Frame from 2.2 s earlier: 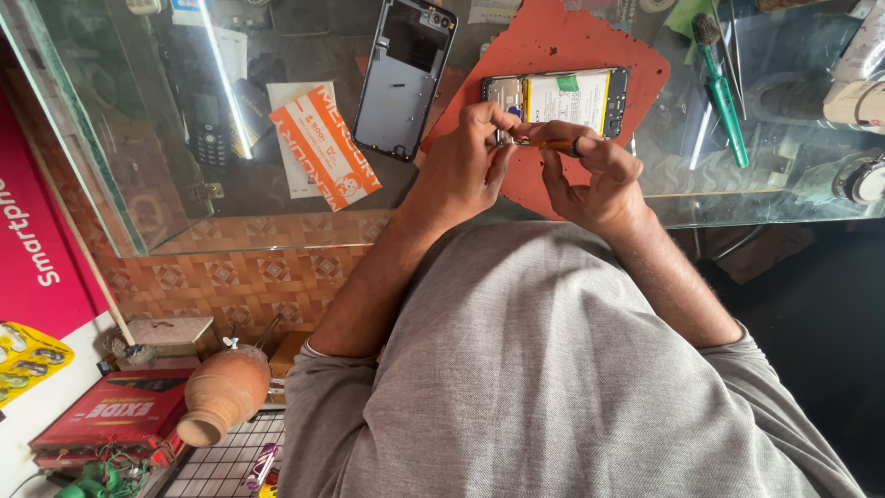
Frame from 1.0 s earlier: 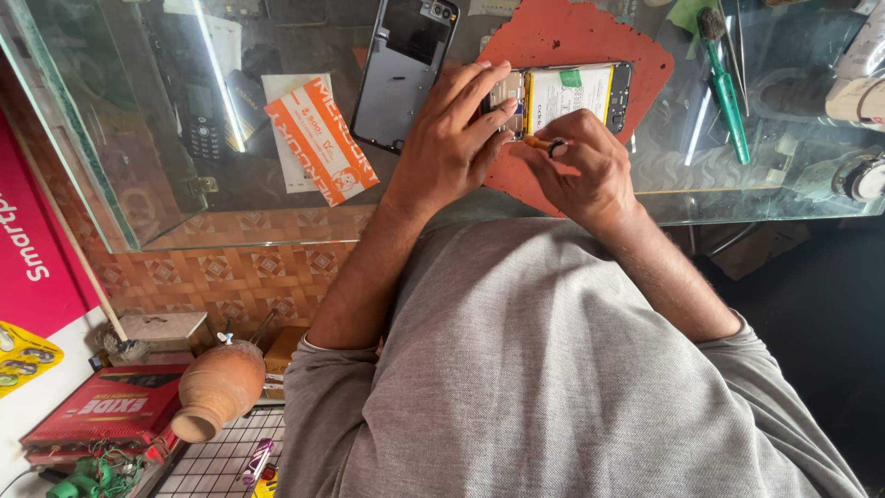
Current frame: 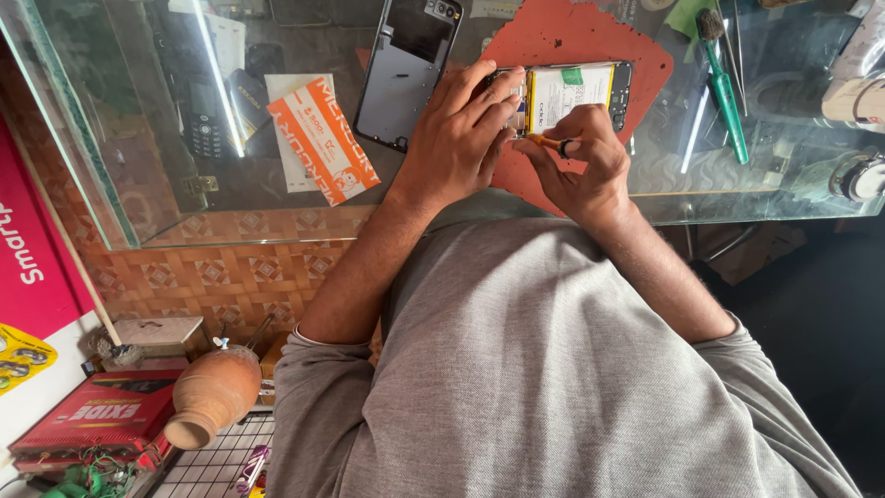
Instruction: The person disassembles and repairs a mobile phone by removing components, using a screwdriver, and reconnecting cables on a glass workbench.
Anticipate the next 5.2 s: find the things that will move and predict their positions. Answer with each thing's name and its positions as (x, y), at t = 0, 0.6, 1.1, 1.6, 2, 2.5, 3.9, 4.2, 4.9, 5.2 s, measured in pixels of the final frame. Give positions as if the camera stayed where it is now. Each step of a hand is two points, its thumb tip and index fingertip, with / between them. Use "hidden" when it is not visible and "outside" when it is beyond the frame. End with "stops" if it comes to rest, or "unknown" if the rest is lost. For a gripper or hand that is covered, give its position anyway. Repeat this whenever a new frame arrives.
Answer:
orange screwdriver with black cap: (548, 142) (544, 142) (584, 132) (575, 156) (612, 152) (603, 163) (530, 100) (533, 91) (528, 85) (533, 80)
left hand: (511, 125)/(509, 103) (510, 124)/(511, 99) (419, 85)/(412, 82) (431, 91)/(422, 90) (512, 142)/(501, 126) (527, 154)/(502, 135) (524, 120)/(511, 72) (523, 119)/(504, 72) (525, 109)/(515, 61) (525, 106)/(517, 65)
right hand: (525, 146)/(568, 137) (525, 144)/(566, 140) (561, 132)/(621, 131) (555, 154)/(611, 157) (580, 151)/(667, 153) (572, 158)/(646, 176) (532, 111)/(562, 90) (526, 103)/(565, 86) (521, 108)/(560, 87) (527, 106)/(554, 91)

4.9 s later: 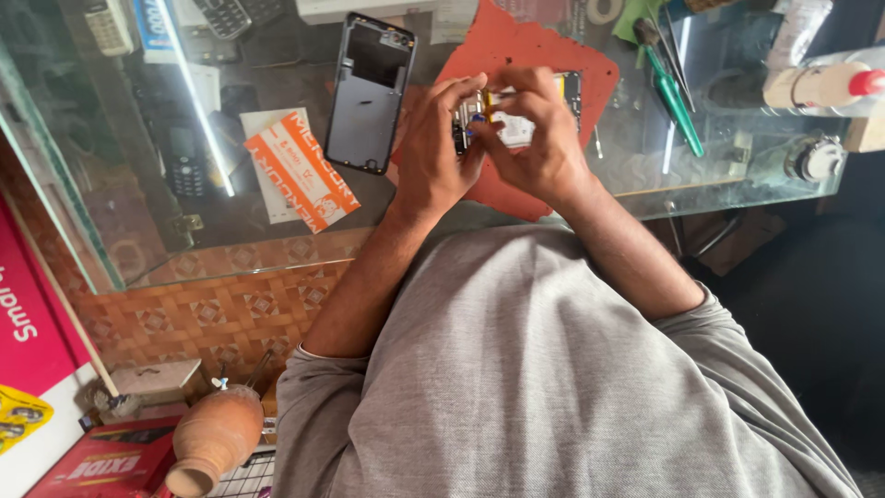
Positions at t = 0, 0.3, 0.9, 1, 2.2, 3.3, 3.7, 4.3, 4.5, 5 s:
orange screwdriver with black cap: (487, 101) (491, 96) (492, 89) (488, 90) (454, 113) (457, 116) (459, 112) (468, 116) (461, 117) (458, 107)
left hand: (489, 124)/(471, 81) (489, 120)/(473, 85) (488, 116)/(473, 90) (485, 114)/(474, 93) (477, 111)/(464, 100) stops
right hand: (484, 123)/(514, 101) (489, 121)/(510, 105) (489, 111)/(503, 91) (483, 114)/(497, 96) (734, 124)/(723, 111) (644, 250)/(644, 235) (607, 278)/(598, 261) (547, 267)/(537, 248) (557, 262)/(547, 244) (651, 274)/(645, 266)

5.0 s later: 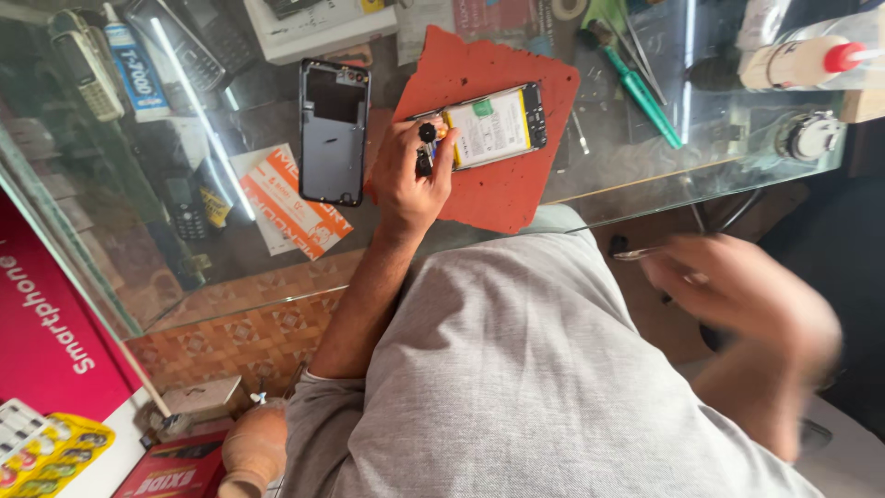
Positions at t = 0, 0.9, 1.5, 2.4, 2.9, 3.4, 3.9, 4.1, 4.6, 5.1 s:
orange screwdriver with black cap: (430, 133) (434, 131) (451, 117) (505, 192) (514, 176) (521, 154) (497, 164) (482, 145) (484, 124) (478, 134)
left hand: (455, 133)/(434, 123) (454, 131)/(436, 120) (469, 134)/(445, 116) (363, 178)/(358, 179) (409, 171)/(398, 166) (458, 170)/(433, 158) (461, 168)/(426, 162) (463, 148)/(428, 136) (453, 126)/(421, 116) (456, 129)/(420, 116)
right hand: (653, 271)/(648, 263) (619, 134)/(666, 105) (465, 132)/(460, 101) (506, 200)/(517, 188) (508, 183)/(528, 174) (507, 163)/(560, 146) (491, 170)/(526, 159) (481, 152)/(495, 137) (479, 133)/(507, 122) (474, 140)/(498, 132)

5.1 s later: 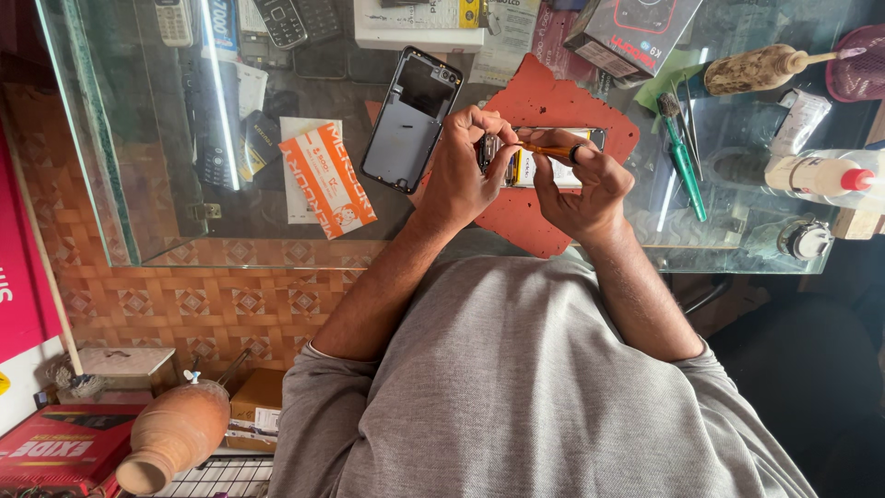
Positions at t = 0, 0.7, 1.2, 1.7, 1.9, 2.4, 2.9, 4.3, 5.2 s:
orange screwdriver with black cap: (550, 151) (534, 129) (534, 126) (525, 126) (527, 122) (526, 129) (528, 128) (725, 79) (725, 79)
black and red Karbonn phone box: (631, 33) (631, 33) (631, 33) (631, 33) (631, 33) (631, 33) hidden (332, 133) outside
left hand: (514, 144)/(490, 121) (501, 136)/(495, 105) (499, 141)/(496, 111) (501, 152)/(490, 123) (502, 151)/(493, 124) (501, 151)/(491, 122) (501, 150)/(492, 122) (342, 197)/(273, 107) (882, 304)/outside
right hand: (537, 157)/(580, 151) (534, 138)/(554, 119) (528, 132)/(558, 117) (516, 131)/(552, 115) (520, 131)/(549, 112) (513, 137)/(544, 120) (512, 134)/(552, 119) (627, 179)/(656, 143) outside

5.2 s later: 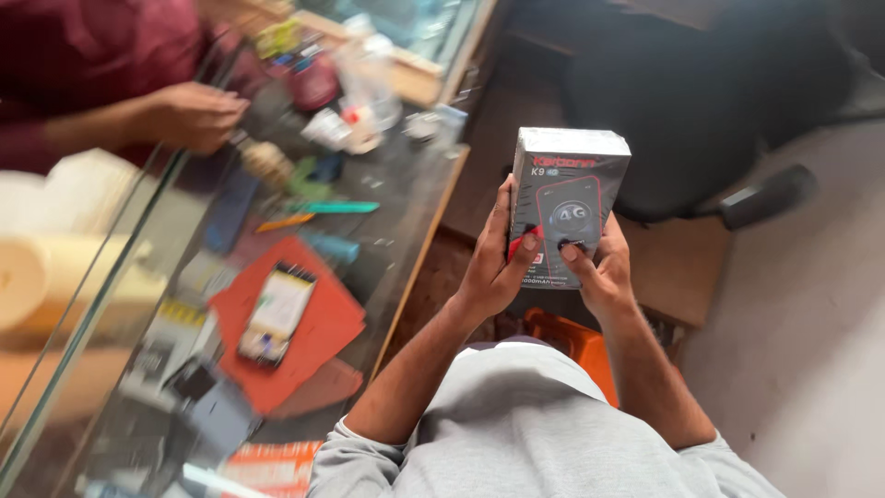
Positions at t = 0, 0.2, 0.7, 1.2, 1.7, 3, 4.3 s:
orange screwdriver with black cap: (285, 223) (285, 223) (285, 223) (285, 223) (285, 223) (316, 247) (231, 343)
black and red Karbonn phone box: (564, 208) (609, 185) hidden hidden hidden hidden hidden
left hand: (534, 239)/(507, 181) (563, 221)/(543, 166) (752, 229)/(772, 163) (604, 315)/(607, 272) (463, 396)/(456, 377) (173, 376)/(166, 375) (296, 337)/(239, 341)
right hand: (565, 248)/(569, 202) (594, 229)/(613, 176) (884, 116)/outside (816, 156)/(857, 133) (739, 193)/(770, 171) (357, 230)/(354, 221) (323, 320)/(341, 298)

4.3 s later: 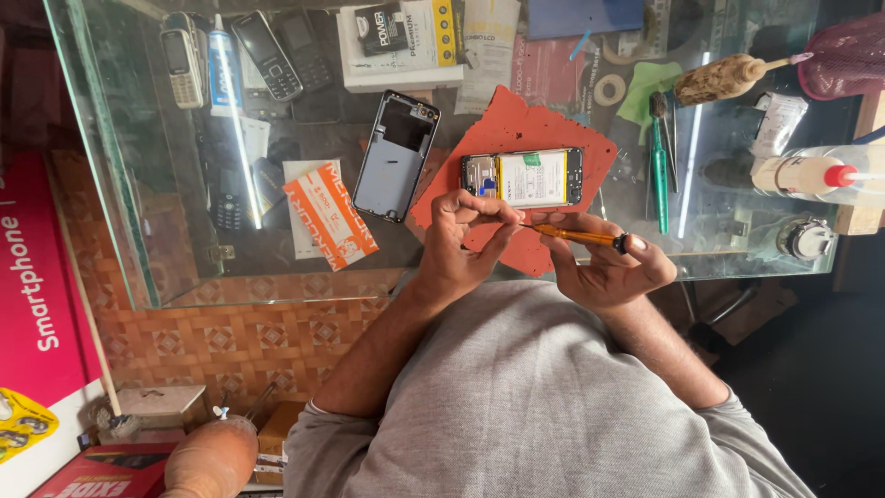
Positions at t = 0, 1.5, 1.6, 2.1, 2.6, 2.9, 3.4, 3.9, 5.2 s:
orange screwdriver with black cap: (578, 235) (491, 153) (488, 154) (495, 145) (492, 146) (493, 150) (499, 142) (583, 150) (589, 166)
left hand: (513, 227)/(480, 198) (454, 190)/(441, 150) (454, 188)/(441, 150) (468, 182)/(428, 156) (470, 174)/(424, 141) (468, 176)/(425, 142) (408, 171)/(393, 155) (405, 184)/(402, 179) (418, 174)/(419, 169)
right hand: (551, 234)/(616, 243) (490, 165)/(493, 153) (488, 166)/(490, 153) (465, 158)/(486, 134) (465, 162)/(484, 143) (463, 168)/(479, 138) (475, 156)/(498, 137) (554, 165)/(603, 152) (560, 179)/(617, 160)

